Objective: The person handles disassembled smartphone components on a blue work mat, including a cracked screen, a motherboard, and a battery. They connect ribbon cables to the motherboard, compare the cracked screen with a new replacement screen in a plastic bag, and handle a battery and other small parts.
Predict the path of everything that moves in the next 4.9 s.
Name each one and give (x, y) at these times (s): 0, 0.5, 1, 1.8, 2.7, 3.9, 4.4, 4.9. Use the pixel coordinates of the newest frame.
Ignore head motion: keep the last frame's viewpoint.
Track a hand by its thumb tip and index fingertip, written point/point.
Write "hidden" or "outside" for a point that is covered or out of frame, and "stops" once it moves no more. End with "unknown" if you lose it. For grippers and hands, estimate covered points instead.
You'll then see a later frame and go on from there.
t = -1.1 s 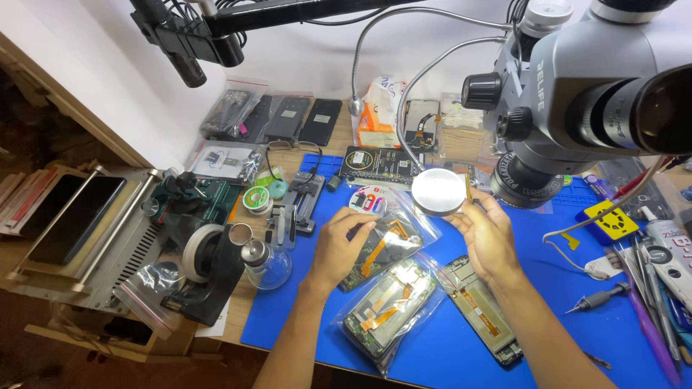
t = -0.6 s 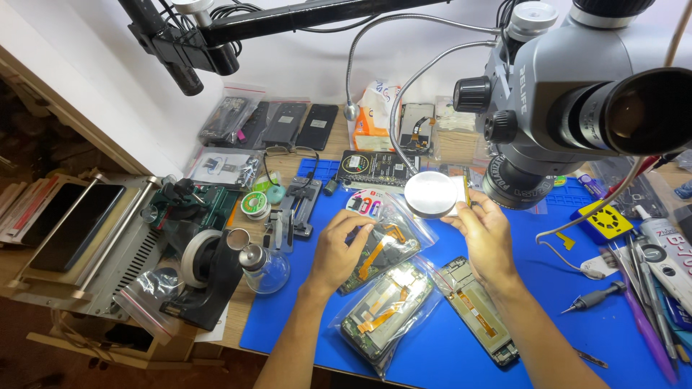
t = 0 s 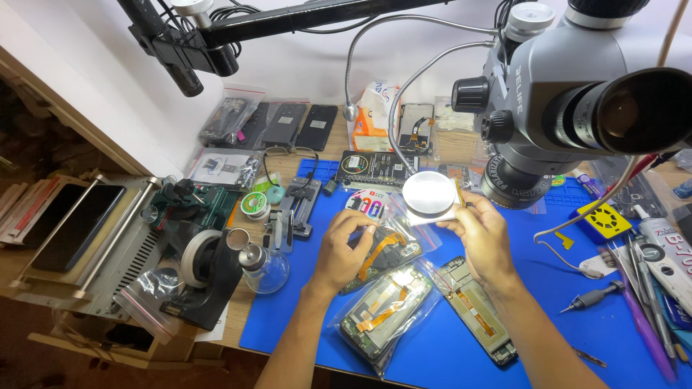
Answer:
silver phone battery: (437, 214) (419, 223) (417, 232) (374, 252) (348, 263) (372, 271) (338, 251) (339, 254)
clear zip bag with dark phone parts: (385, 247) (386, 250) (352, 250) (367, 252) (355, 243) (385, 254) (340, 235) (343, 240)
left hand: (372, 228)/(377, 228) (375, 230)/(378, 227) (424, 254)/(404, 199) (369, 221)/(369, 221) (353, 188)/(356, 186) (397, 206)/(401, 207) (331, 187)/(322, 179) (340, 208)/(335, 205)
right hand: (455, 207)/(458, 192) (445, 221)/(444, 207) (436, 231)/(430, 210) (410, 230)/(413, 216) (405, 223)/(402, 221) (407, 218)/(410, 215) (461, 318)/(493, 271) (458, 323)/(481, 278)

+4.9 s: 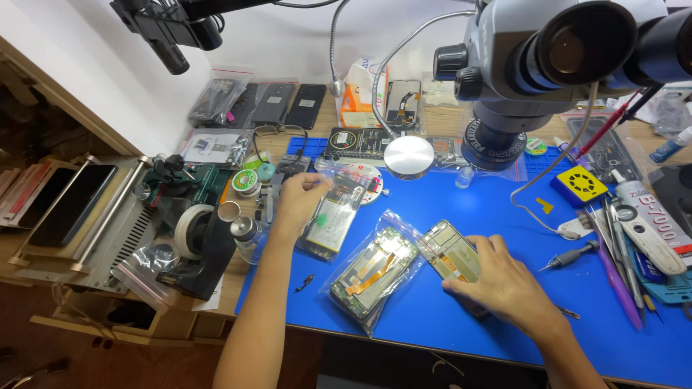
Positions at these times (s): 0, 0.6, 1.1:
silver phone battery: (330, 225) (349, 222) (360, 230)
clear zip bag with dark phone parts: (333, 212) (365, 207) (375, 216)
phone screen frame with orange ribbon cable: (457, 266) (478, 238) (470, 262)
left hand: (329, 180)/(325, 178) (348, 242)/(347, 177) (359, 247)/(364, 182)
right hand: (443, 284)/(466, 243) (460, 262)/(490, 217) (436, 235)/(447, 209)

